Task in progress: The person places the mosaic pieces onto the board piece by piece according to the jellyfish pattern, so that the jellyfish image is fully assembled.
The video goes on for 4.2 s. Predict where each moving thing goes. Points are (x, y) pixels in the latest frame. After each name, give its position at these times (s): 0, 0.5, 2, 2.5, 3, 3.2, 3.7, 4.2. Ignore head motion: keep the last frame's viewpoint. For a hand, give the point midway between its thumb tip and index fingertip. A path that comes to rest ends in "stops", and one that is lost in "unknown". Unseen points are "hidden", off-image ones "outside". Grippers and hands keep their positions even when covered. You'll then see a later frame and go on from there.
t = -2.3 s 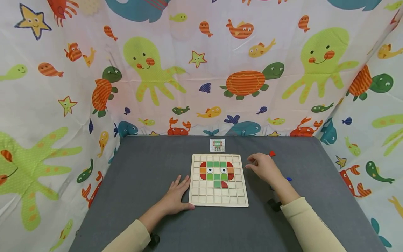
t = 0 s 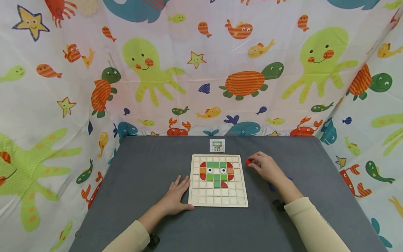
red quarter-circle mosaic piece: (249, 162) (227, 171) (210, 185) stops
right hand: (249, 162) (229, 172) (211, 185) (231, 178) (265, 174) (268, 175) (269, 180) (270, 179)

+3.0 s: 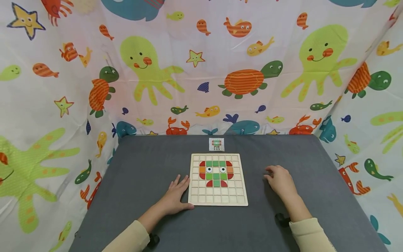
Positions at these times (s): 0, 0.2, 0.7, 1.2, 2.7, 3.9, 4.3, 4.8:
blue semicircle mosaic piece: (270, 179) (270, 178) (270, 178) (269, 177) (243, 180) (223, 189) stops
right hand: (265, 173) (268, 174) (268, 178) (269, 177) (244, 181) (225, 190) (230, 186) (264, 172)

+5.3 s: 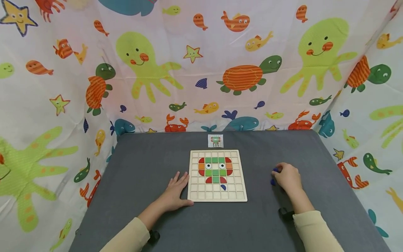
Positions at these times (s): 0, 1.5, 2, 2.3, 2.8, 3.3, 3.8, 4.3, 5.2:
blue semicircle mosaic piece: (276, 169) (248, 178) (228, 189) (224, 193) stops
right hand: (275, 169) (248, 177) (229, 189) (226, 194) (225, 193) (234, 189) (263, 178) (270, 180) (268, 180)

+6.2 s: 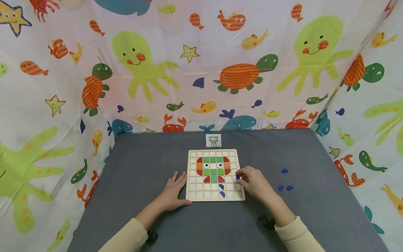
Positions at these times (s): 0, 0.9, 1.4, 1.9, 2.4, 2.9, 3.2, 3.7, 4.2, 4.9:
blue semicircle mosaic piece: (238, 177) (215, 186) stops
blue semicircle mosaic piece: (285, 171) (285, 171) (285, 171) (285, 171) (285, 171) (284, 170) (284, 170) (281, 170) (279, 171) (273, 171)
right hand: (236, 178) (215, 186) (214, 186) (225, 180) (257, 170) (280, 167) (284, 169) (281, 171) (277, 172) (271, 171)

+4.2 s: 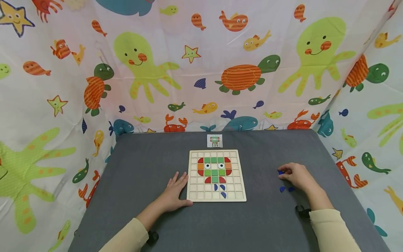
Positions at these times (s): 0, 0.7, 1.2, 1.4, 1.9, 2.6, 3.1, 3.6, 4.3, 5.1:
blue semicircle mosaic piece: (280, 172) (274, 172) (250, 175) (241, 179) (221, 192) (217, 195) stops
right hand: (279, 173) (272, 172) (249, 175) (240, 179) (220, 192) (217, 195) (226, 189) (265, 186) (279, 187) (282, 185)

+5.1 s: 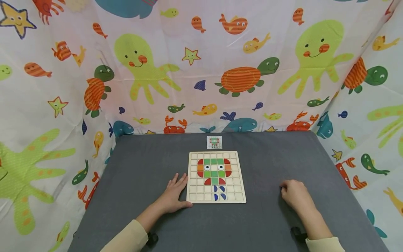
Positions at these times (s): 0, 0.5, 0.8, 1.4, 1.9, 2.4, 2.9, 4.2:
blue semicircle mosaic piece: hidden (283, 189) (282, 189) (280, 188) (264, 183) (243, 182) (226, 183) (209, 188)
right hand: (282, 187) (281, 189) (280, 189) (279, 189) (263, 183) (242, 181) (225, 183) (209, 189)

